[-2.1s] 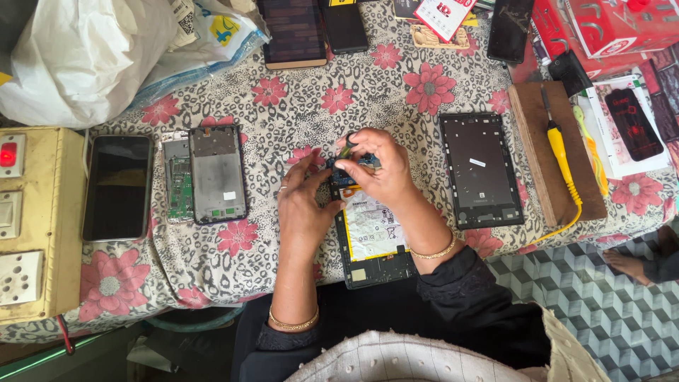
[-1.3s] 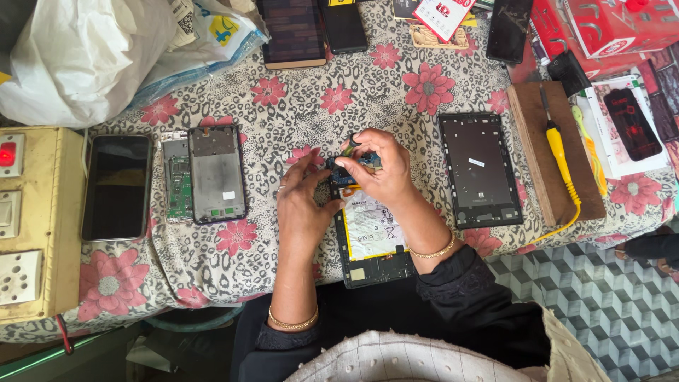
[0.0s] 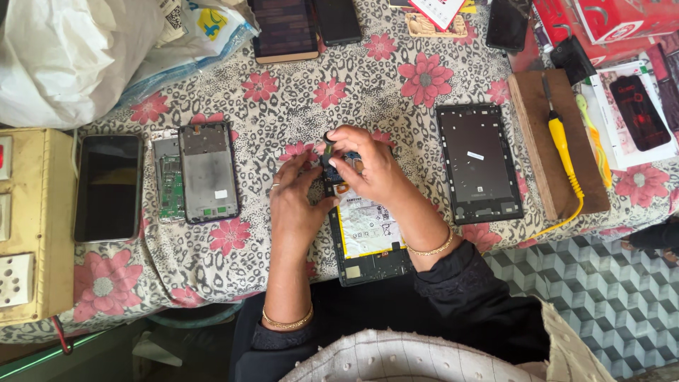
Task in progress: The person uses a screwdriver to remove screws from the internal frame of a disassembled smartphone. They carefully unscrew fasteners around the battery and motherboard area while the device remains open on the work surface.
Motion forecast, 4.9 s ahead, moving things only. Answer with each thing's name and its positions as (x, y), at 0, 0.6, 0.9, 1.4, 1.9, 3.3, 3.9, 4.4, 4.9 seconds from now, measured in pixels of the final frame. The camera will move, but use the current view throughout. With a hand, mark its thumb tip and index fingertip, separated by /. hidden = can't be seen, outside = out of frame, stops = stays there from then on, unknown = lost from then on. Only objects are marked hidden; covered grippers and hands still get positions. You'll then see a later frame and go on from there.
green and black precision screwdriver: (327, 153) (338, 145) (335, 146) (334, 146) (335, 142) (336, 145) stops
right hand: (332, 161)/(336, 134) (330, 156)/(350, 120) (328, 155)/(342, 123) (328, 159)/(345, 125) (333, 152)/(348, 115) (329, 155)/(346, 123) (334, 157)/(352, 131) stops

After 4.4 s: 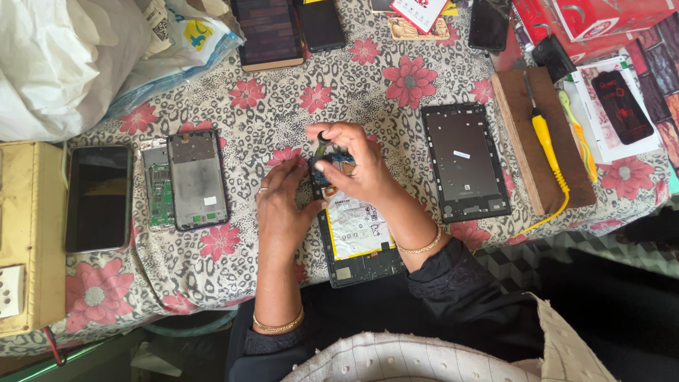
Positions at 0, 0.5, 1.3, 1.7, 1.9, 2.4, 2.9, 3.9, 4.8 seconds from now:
green and black precision screwdriver: (319, 152) (321, 151) (323, 145) (324, 145) (317, 149) (320, 149) (316, 148) (324, 151) (579, 139)
right hand: (319, 166)/(331, 137) (322, 161)/(332, 136) (319, 161)/(334, 130) (317, 158)/(334, 125) (318, 159)/(329, 126) (317, 158)/(329, 128) (318, 159)/(325, 130) (315, 160)/(332, 131) (572, 142)/(654, 140)

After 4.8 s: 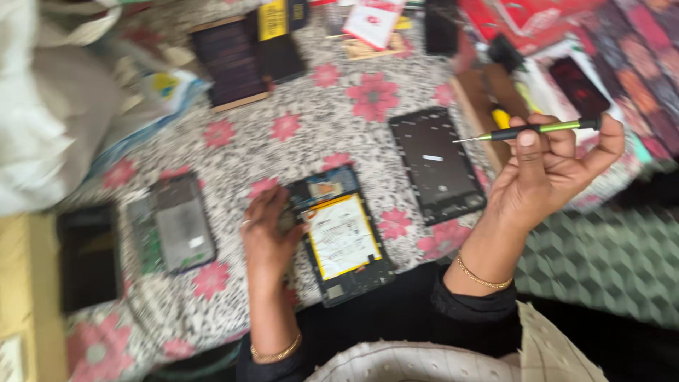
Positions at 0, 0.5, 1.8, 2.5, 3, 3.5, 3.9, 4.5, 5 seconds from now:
green and black precision screwdriver: (527, 131) (477, 132) (433, 136) (362, 137) (329, 139) stops
left hand: (307, 229)/(284, 191) (308, 225)/(296, 199) (308, 226)/(296, 200) (309, 225)/(293, 194) (312, 222)/(299, 189) (332, 223)/(311, 192) stops
right hand: (520, 135)/(596, 122) (469, 140)/(501, 103) (428, 147)/(434, 119) (364, 141)/(387, 98) (331, 137)/(343, 100) stops

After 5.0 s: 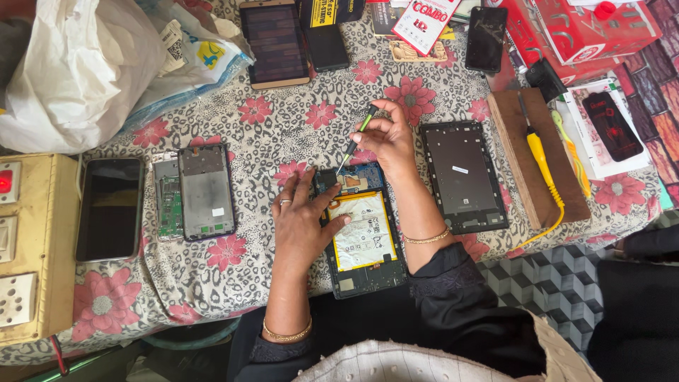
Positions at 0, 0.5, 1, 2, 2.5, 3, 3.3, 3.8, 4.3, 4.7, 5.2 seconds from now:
green and black precision screwdriver: (355, 140) (356, 139) (356, 139) (350, 140) (341, 148) stops
left hand: (350, 221)/(337, 187) (350, 221)/(337, 188) (350, 221)/(337, 188) (349, 222)/(338, 188) (350, 222)/(338, 187) (349, 222)/(338, 187) (349, 222)/(337, 187) (349, 221)/(337, 187) (349, 221)/(337, 187) (338, 217)/(319, 180) (334, 216)/(319, 184)
right hand: (357, 137)/(374, 104) (357, 137)/(374, 104) (356, 137)/(375, 103) (343, 150)/(359, 117) (339, 162)/(345, 129) (337, 163)/(347, 131) (332, 160)/(349, 126) (342, 159)/(359, 134) (339, 160)/(348, 135) (341, 160)/(349, 132) (340, 159)/(351, 128)

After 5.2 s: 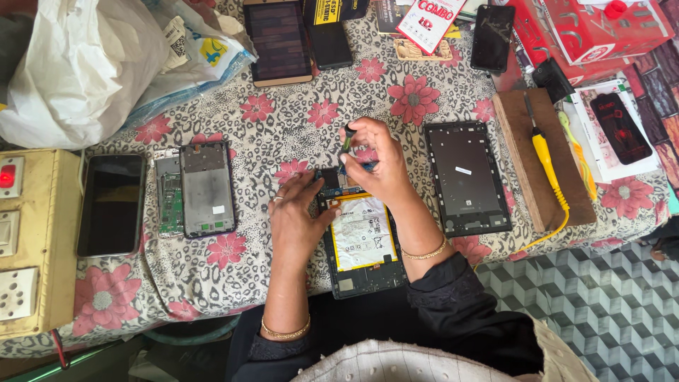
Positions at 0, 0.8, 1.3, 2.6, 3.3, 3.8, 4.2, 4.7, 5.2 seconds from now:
green and black precision screwdriver: (346, 146) (347, 149) (348, 147) (355, 147) (358, 143) (352, 146) (352, 143) (384, 125) (528, 150)
right hand: (342, 157)/(353, 126) (340, 159)/(355, 131) (344, 157)/(358, 132) (354, 150)/(368, 130) (345, 149)/(373, 123) (347, 155)/(367, 127) (345, 154)/(367, 122) (376, 127)/(416, 105) (521, 147)/(580, 140)

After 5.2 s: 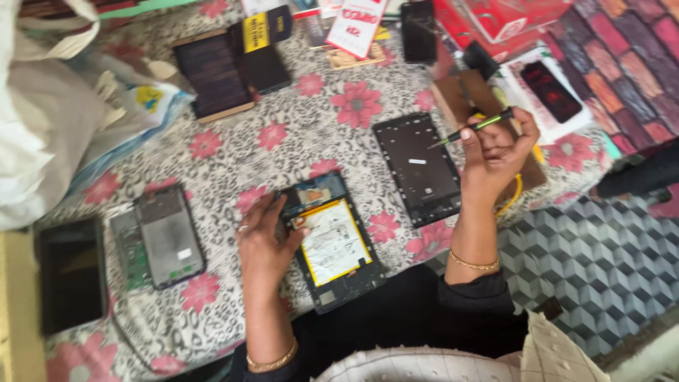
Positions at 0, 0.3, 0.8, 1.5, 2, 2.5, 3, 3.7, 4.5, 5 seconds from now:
green and black precision screwdriver: (469, 131) (447, 144) (422, 148) (417, 151) (363, 147) (365, 148) (362, 150) (373, 149) stops
left hand: (307, 232)/(281, 198) (308, 233)/(283, 198) (309, 233)/(285, 200) (307, 232)/(283, 201) (307, 235)/(284, 202) (329, 229)/(298, 196) (359, 232)/(333, 199) (329, 223)/(328, 164) (328, 227)/(324, 174) (328, 229)/(326, 175)
right hand: (462, 130)/(511, 113) (443, 146)/(474, 118) (417, 152)/(438, 126) (414, 152)/(440, 124) (364, 143)/(391, 118) (365, 143)/(391, 120) (362, 145)/(388, 122) (377, 149)/(404, 126) stops

